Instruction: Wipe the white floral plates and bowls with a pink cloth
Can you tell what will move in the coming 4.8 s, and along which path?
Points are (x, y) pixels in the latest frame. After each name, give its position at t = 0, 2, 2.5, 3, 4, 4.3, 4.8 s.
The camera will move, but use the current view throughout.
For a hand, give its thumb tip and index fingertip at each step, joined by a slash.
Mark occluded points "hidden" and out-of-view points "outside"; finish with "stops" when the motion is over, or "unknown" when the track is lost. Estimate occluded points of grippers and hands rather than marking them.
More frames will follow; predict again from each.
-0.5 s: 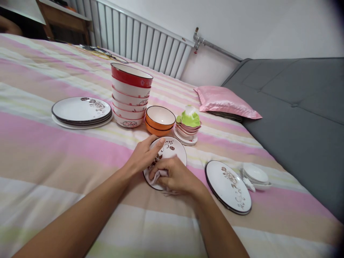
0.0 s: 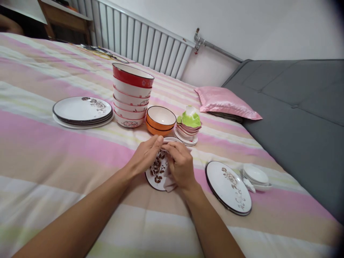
small white floral plate: (165, 163) (166, 163) (166, 164) (166, 165) (172, 153) (170, 156) (167, 152)
pink cloth: (169, 181) (170, 194) (172, 175) (178, 183) (205, 148) (175, 162) (177, 155)
right hand: (169, 150)/(160, 147) (160, 158)/(150, 158) (179, 150)/(172, 143) (180, 163)/(175, 159) (218, 135)/(219, 128) (184, 147)/(175, 132) (185, 150)/(182, 139)

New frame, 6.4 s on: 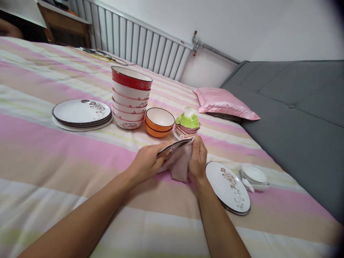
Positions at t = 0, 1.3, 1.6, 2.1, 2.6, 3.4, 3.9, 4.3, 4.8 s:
small white floral plate: (173, 150) (176, 150) (171, 156) (172, 155) (174, 150) (178, 155) (172, 156) (167, 156) (174, 147)
pink cloth: (181, 161) (181, 163) (170, 173) (174, 175) (179, 171) (187, 165) (203, 148) (178, 152) (175, 163)
left hand: (167, 152)/(179, 143) (169, 151)/(161, 158) (170, 155)/(163, 162) (172, 154)/(162, 162) (165, 157)/(159, 155) (162, 161)/(170, 154) (162, 165)/(165, 169) (165, 161)/(163, 167) (168, 148)/(164, 152)
right hand: (198, 139)/(186, 138) (205, 141)/(192, 139) (176, 150)/(171, 149) (180, 147)/(177, 147) unknown

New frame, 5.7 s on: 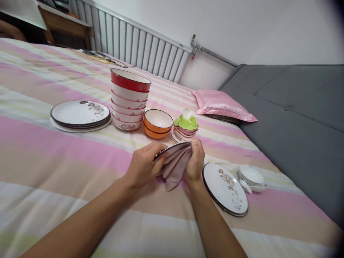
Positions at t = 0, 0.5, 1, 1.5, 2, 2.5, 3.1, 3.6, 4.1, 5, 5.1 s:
small white floral plate: (171, 152) (176, 161) (171, 158) (165, 156) (168, 155) (173, 158) (167, 156) (168, 156) (167, 165) (178, 154) (177, 155)
pink cloth: (177, 167) (191, 166) (186, 163) (179, 146) (179, 147) (190, 144) (181, 149) (181, 154) (173, 167) (185, 164) (186, 164)
left hand: (166, 153)/(168, 153) (168, 163)/(176, 160) (167, 160)/(173, 157) (164, 153)/(169, 149) (163, 155)/(170, 149) (166, 158)/(173, 154) (164, 156)/(169, 153) (167, 160)/(175, 153) (166, 170)/(171, 170) (166, 164)/(169, 168) (165, 163)/(167, 168)
right hand: (195, 141)/(188, 145) (212, 138)/(199, 141) (198, 141)/(198, 137) (173, 151)/(177, 134) (187, 150)/(184, 128) (198, 144)/(196, 129) (179, 155)/(183, 130) (188, 146)/(185, 138) (175, 152)/(170, 154) unknown

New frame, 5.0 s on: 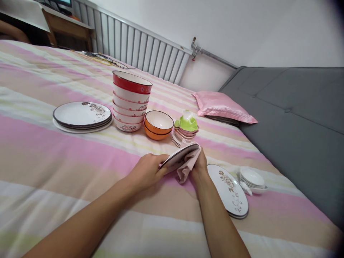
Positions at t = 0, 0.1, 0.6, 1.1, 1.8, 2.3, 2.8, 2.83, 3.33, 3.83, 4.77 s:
small white floral plate: (179, 156) (178, 156) (177, 159) (178, 159) (178, 159) (178, 155) (173, 161) (171, 162) (171, 162) (171, 162) (176, 156)
pink cloth: (186, 165) (187, 165) (185, 149) (196, 148) (184, 150) (184, 163) (177, 148) (175, 149) (194, 146) (171, 151) (183, 160)
left hand: (167, 165)/(170, 169) (166, 164)/(168, 169) (166, 166)/(171, 167) (165, 169)/(166, 174) (168, 167)/(170, 169) (167, 162)/(166, 166) (166, 165)/(168, 168) (166, 165)/(168, 168) (164, 172)/(165, 172) (166, 165)/(168, 168) (166, 161)/(165, 165)

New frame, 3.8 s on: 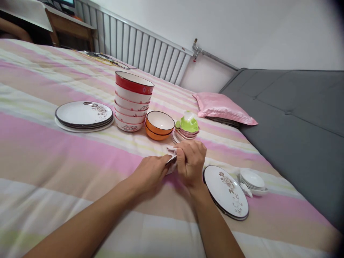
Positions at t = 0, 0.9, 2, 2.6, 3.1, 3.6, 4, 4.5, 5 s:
small white floral plate: (172, 163) (177, 157) (164, 167) (176, 156) (174, 158) (173, 159) (177, 156) (177, 151) (175, 152)
pink cloth: (173, 151) (184, 160) (199, 145) (184, 157) (177, 155) (173, 157) (186, 160) (184, 156) (182, 160)
left hand: (168, 166)/(169, 169) (167, 161)/(166, 165) (164, 171)/(162, 173) (169, 155)/(165, 158) (172, 158)/(166, 161) (174, 160)/(166, 164) (167, 164)/(165, 162) (161, 157)/(165, 163) (153, 163)/(161, 162)
right hand: (179, 149)/(174, 150) (200, 143)/(191, 147) (169, 154)/(168, 152) (200, 143)/(189, 142) (191, 150)/(177, 146) (187, 153)/(176, 152) (208, 145)/(192, 145) (202, 143)/(189, 136) (199, 143)/(187, 143)

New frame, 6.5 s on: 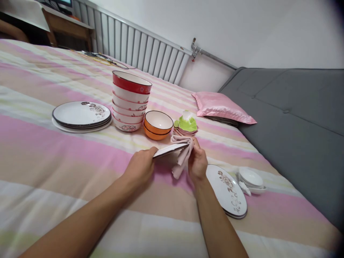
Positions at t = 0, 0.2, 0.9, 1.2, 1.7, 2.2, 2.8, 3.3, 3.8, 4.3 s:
small white floral plate: (170, 149) (168, 148) (163, 152) (161, 153) (169, 149) (169, 143) (169, 144) (167, 151) (166, 158) (167, 158)
pink cloth: (182, 155) (179, 151) (186, 147) (169, 153) (181, 153) (179, 153) (179, 157) (180, 157) (179, 155) (173, 149)
left hand: (150, 160)/(157, 160) (151, 157)/(156, 160) (154, 160)/(159, 159) (152, 160)/(158, 159) (153, 154)/(157, 155) (149, 144)/(149, 147) (150, 139)/(151, 129) (153, 142)/(158, 133) (159, 147)/(168, 139) (164, 154)/(166, 145)
right hand: (194, 147)/(184, 136) (185, 150)/(182, 136) (161, 155)/(154, 153) (170, 152)/(164, 149) (185, 152)/(182, 139) (184, 149)/(184, 137) (188, 141)/(186, 138) (188, 143)/(185, 140) (182, 148)/(178, 143) (179, 152)/(174, 146)

